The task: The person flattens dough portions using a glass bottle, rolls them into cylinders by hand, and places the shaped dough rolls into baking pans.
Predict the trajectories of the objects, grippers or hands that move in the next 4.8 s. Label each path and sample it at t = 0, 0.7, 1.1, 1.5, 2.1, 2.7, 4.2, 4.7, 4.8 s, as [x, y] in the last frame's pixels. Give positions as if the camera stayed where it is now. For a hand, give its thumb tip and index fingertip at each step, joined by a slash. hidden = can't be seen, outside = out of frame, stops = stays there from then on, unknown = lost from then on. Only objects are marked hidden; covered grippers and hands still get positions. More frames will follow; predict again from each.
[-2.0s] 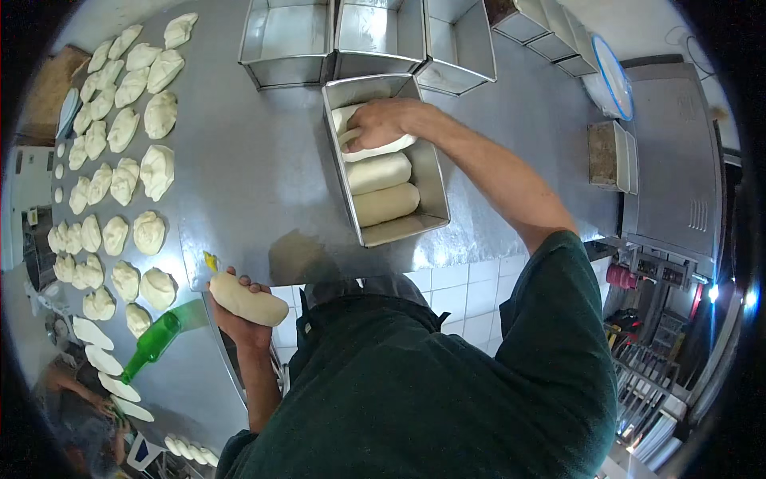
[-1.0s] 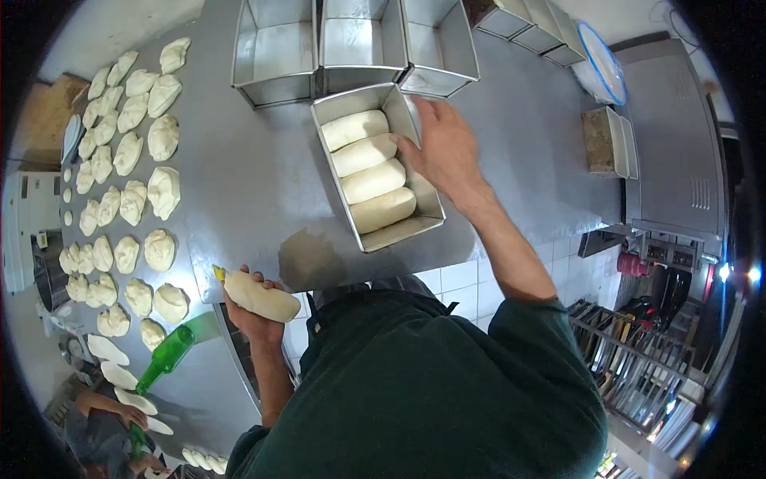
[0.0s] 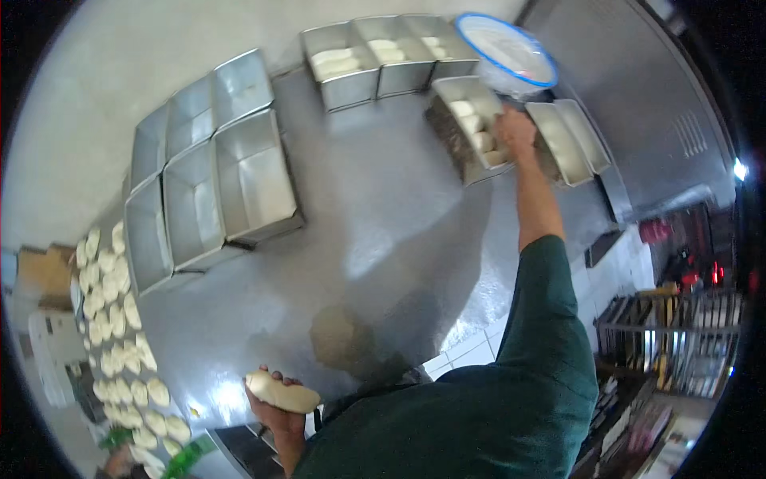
metal loaf pan: [472, 128] [480, 115] stops
metal loaf pan: [257, 177] [288, 235] [262, 321] [296, 283] [310, 309] [289, 318] [311, 314] stops
shaped dough roll: [283, 393] [260, 386] [287, 368] [323, 342] [338, 356] hidden hidden hidden hidden
left hand: [244, 379]/[261, 368] [222, 374]/[238, 352] [238, 357]/[271, 319] [281, 324]/[259, 300] [302, 368]/[289, 341] [288, 368]/[285, 348] outside unknown
right hand: [503, 120]/[511, 119] [325, 292]/[321, 286] [314, 335]/[293, 311] [333, 288]/[300, 306] [337, 349]/[337, 332] [326, 335]/[317, 323] [355, 418]/[348, 413] outside/[298, 478] outside

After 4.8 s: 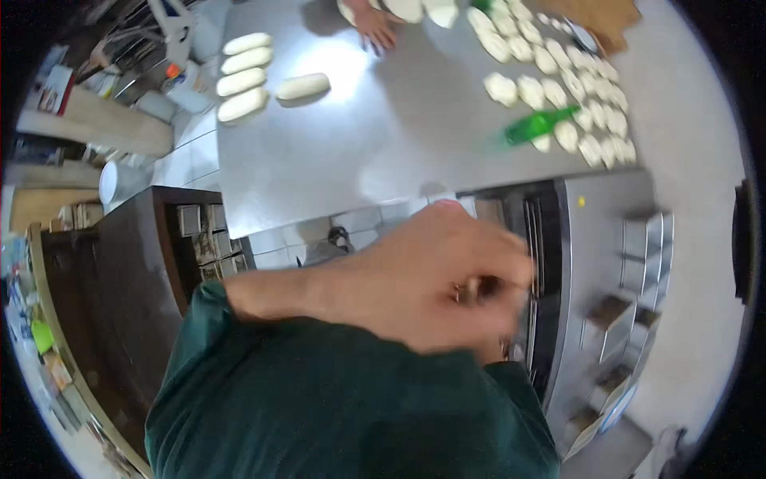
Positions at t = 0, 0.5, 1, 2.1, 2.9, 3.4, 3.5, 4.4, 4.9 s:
shaped dough roll: [303, 86] [294, 87] [279, 122] [366, 263] [541, 283] [569, 261] [578, 259] [647, 338] [646, 334]
shaped dough roll: [242, 104] [242, 104] [242, 104] [494, 223] [594, 320] [573, 313] [571, 315] [609, 327] [609, 327]
left hand: [501, 308]/[481, 317] [280, 214]/[286, 209] [259, 146]/[279, 123] [327, 234]/[335, 228] [513, 232]/[524, 234] [545, 209]/[555, 212] [555, 205]/[564, 210] [636, 303]/[632, 314] [637, 305]/[632, 317]
right hand: [432, 212]/[431, 208] [298, 108]/[294, 85] [260, 109]/[262, 96] [509, 203]/[472, 205] [597, 318]/[596, 320] [578, 308]/[577, 302] [577, 308]/[581, 301] [640, 324]/[622, 312] [632, 323]/[625, 318]

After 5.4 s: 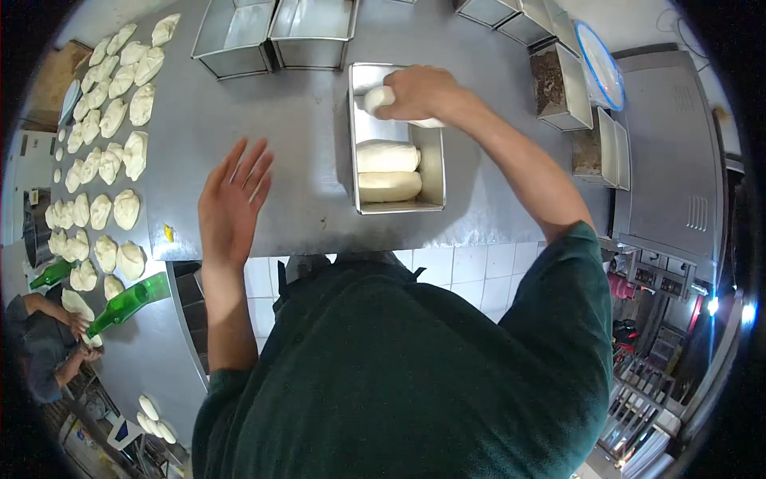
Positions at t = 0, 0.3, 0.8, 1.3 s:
shaped dough roll: [405, 107] [379, 113] stops
left hand: [226, 164]/[251, 142] [221, 222]/[236, 205] [238, 209]/[254, 195] [210, 217]/[221, 200]
right hand: [385, 116]/[401, 99] [370, 126]/[376, 109] [368, 125]/[387, 104] [375, 107]/[382, 92]

